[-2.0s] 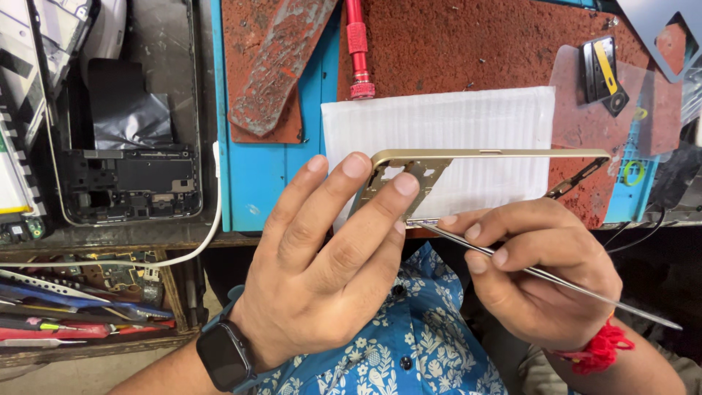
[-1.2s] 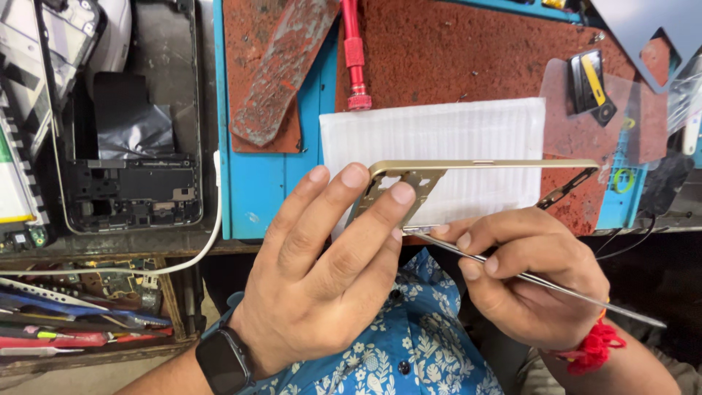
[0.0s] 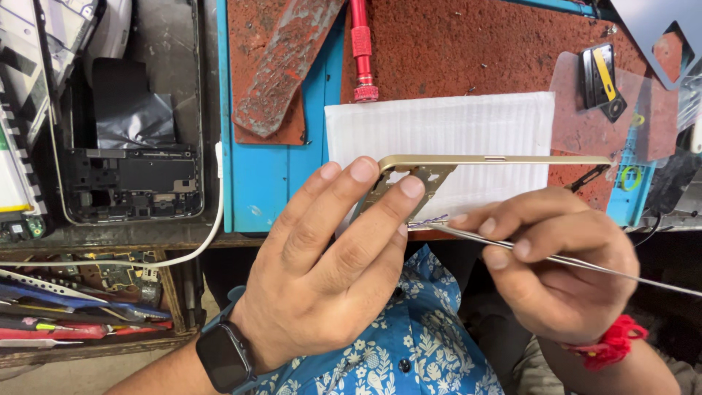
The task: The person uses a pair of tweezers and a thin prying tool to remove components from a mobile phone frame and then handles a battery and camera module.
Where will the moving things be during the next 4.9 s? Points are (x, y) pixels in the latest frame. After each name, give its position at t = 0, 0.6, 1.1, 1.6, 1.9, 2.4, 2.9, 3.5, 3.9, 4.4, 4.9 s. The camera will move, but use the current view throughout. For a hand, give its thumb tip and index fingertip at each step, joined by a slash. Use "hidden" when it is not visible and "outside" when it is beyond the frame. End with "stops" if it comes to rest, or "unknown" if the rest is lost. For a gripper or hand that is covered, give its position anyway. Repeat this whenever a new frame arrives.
gold phone frame: (475, 192) (473, 193) (473, 193) (473, 193) (473, 193) (476, 192) (478, 192) (477, 192) (475, 192) (471, 180) (462, 177)
metal tweezers: (566, 260) (560, 278) (555, 295) (569, 273) (568, 268) (568, 264) (571, 244) (573, 245) (571, 245) (569, 247) (562, 254)
left hand: (399, 236)/(390, 239) (399, 236)/(389, 242) (396, 241)/(389, 242) (397, 240)/(390, 241) (396, 239)/(390, 241) (392, 235)/(388, 246) (392, 235)/(389, 248) (388, 238)/(386, 249) (399, 238)/(390, 241) (401, 232)/(396, 231) (414, 233)/(411, 219)
right hand: (494, 245)/(527, 243) (483, 251)/(509, 253) (480, 260)/(504, 268) (491, 248)/(514, 250) (491, 247)/(518, 248) (490, 245)/(521, 245) (497, 240)/(525, 236) (497, 240)/(528, 236) (496, 237)/(522, 237) (496, 236)/(522, 236) (486, 240)/(518, 240)

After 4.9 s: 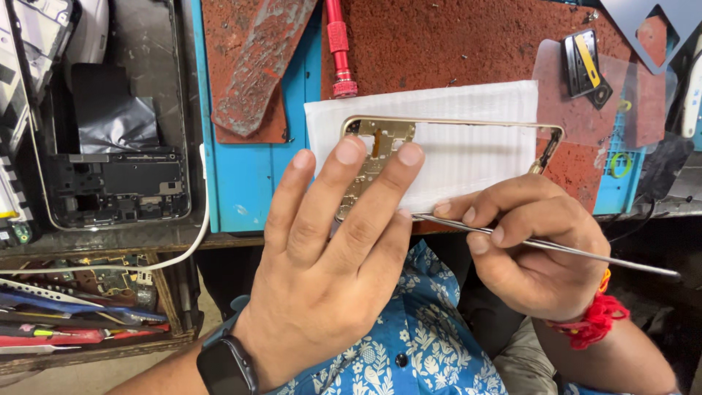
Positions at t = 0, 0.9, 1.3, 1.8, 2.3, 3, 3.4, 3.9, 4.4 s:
gold phone frame: (444, 171) (461, 188) (463, 189) (461, 189) (460, 189) (454, 186) stops
metal tweezers: (546, 245) (547, 253) (547, 261) (558, 282) (550, 286) (559, 263) (559, 272) (536, 307) (527, 303)
left hand: (399, 230)/(396, 216) (383, 246)/(396, 236) (387, 244)/(394, 239) (390, 241)/(398, 234) (390, 243)/(400, 234) (389, 244)/(397, 233) (391, 242)/(395, 235) (388, 245)/(398, 232) (388, 248)/(397, 242)
right hand: (473, 234)/(503, 233) (470, 238)/(497, 236) (470, 243)/(497, 242) (476, 245)/(511, 255) (471, 246)/(504, 253) (480, 244)/(516, 243) (481, 245)/(515, 247) (463, 256)/(496, 269) (458, 251)/(491, 262)

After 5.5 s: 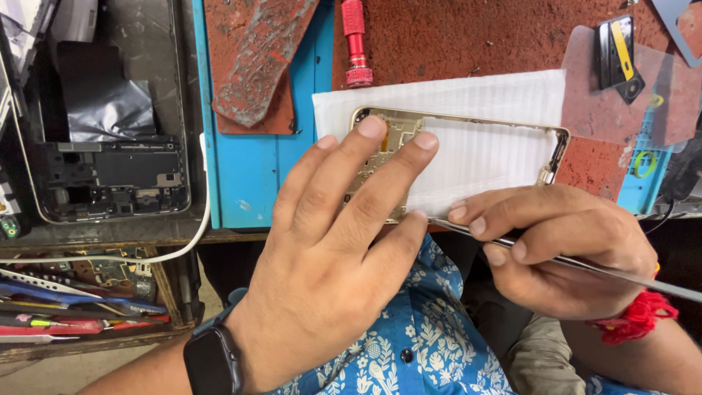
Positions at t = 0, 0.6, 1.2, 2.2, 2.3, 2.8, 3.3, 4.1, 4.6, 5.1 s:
gold phone frame: (452, 171) (448, 175) (451, 177) (455, 184) (455, 187) (460, 200) (470, 203) (500, 191) stops
metal tweezers: (568, 261) (565, 255) (569, 261) (572, 251) (571, 250) (580, 244) (631, 240) (600, 261) stops
left hand: (409, 239)/(410, 219) (400, 255)/(412, 221) (401, 257)/(411, 227) (394, 251)/(410, 231) (394, 253)/(411, 234) (385, 255)/(405, 244) (386, 247)/(411, 241) (446, 256)/(462, 232) (453, 245)/(472, 230) (452, 244)/(465, 232)
right hand: (489, 241)/(524, 240) (487, 238)/(519, 235) (483, 243)/(516, 243) (504, 232)/(543, 225) (502, 227)/(536, 225) (502, 213)/(537, 217) (598, 232)/(636, 227) (509, 237)/(576, 221) (498, 242)/(567, 216) (506, 246)/(567, 225)

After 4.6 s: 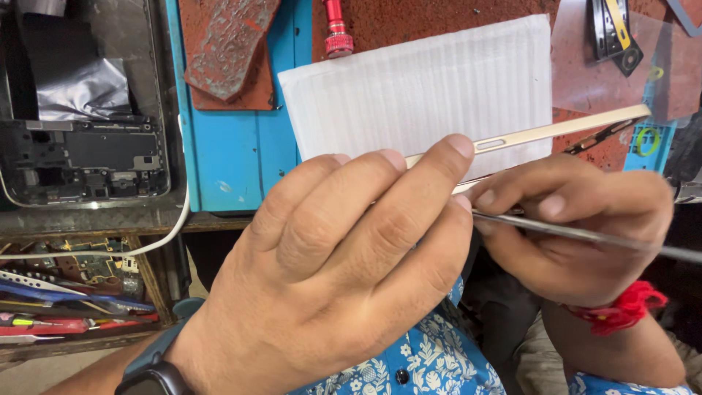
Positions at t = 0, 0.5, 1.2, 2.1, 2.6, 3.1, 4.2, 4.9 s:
metal tweezers: (592, 237) (594, 235) (586, 278) (585, 268) (583, 269) (580, 276) (583, 274) (584, 280)
left hand: (430, 221)/(450, 202) (429, 220)/(444, 205) (425, 226)/(448, 210) (430, 231)/(441, 220) (420, 232)/(427, 223) unknown
right hand: (487, 225)/(558, 190) (495, 228)/(559, 200) (440, 231)/(485, 219) (440, 233)/(481, 216) (445, 240)/(479, 218) (446, 237)/(477, 217) (448, 236)/(485, 221) (446, 230)/(492, 220)

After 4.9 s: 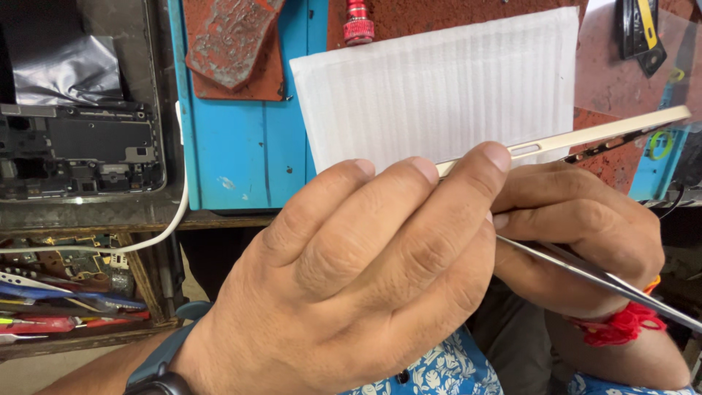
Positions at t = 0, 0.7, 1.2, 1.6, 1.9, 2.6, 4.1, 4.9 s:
metal tweezers: (612, 285) (612, 280) (613, 273) (613, 270) (610, 273) (608, 274) (614, 273) (618, 274)

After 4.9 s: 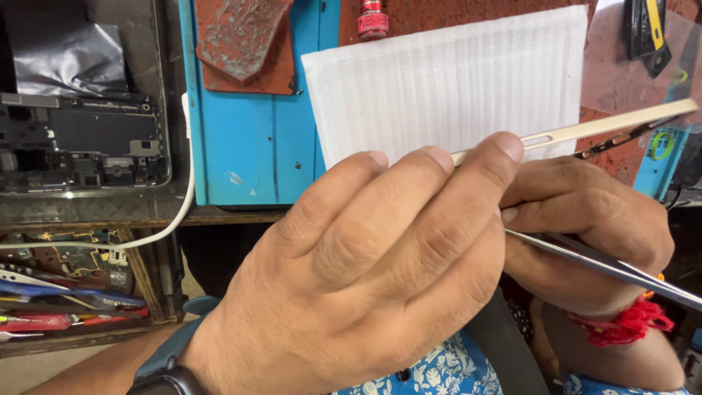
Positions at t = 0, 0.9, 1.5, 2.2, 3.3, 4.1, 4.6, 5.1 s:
gold phone frame: (530, 149) (699, 272) (590, 239) (551, 170) (529, 145) stops
metal tweezers: (620, 270) outside (630, 324) (601, 290) outside outside outside outside
black camera module cover with yellow strip: (648, 30) (648, 30) (648, 30) (648, 30) (648, 30) (653, 60) (635, 63) (647, 50)
left hand: (452, 228)/(458, 211) (541, 359)/(506, 142) (475, 293)/(566, 132) (441, 295)/(508, 158) (449, 344)/(449, 335) (412, 322)/(416, 312) (404, 315)/(410, 303) (393, 304)/(398, 292)
right hand: (471, 222)/(520, 214) outside (602, 240)/(633, 233) (564, 222)/(593, 214) (690, 102)/outside (681, 95)/outside (669, 94)/outside (680, 77)/outside

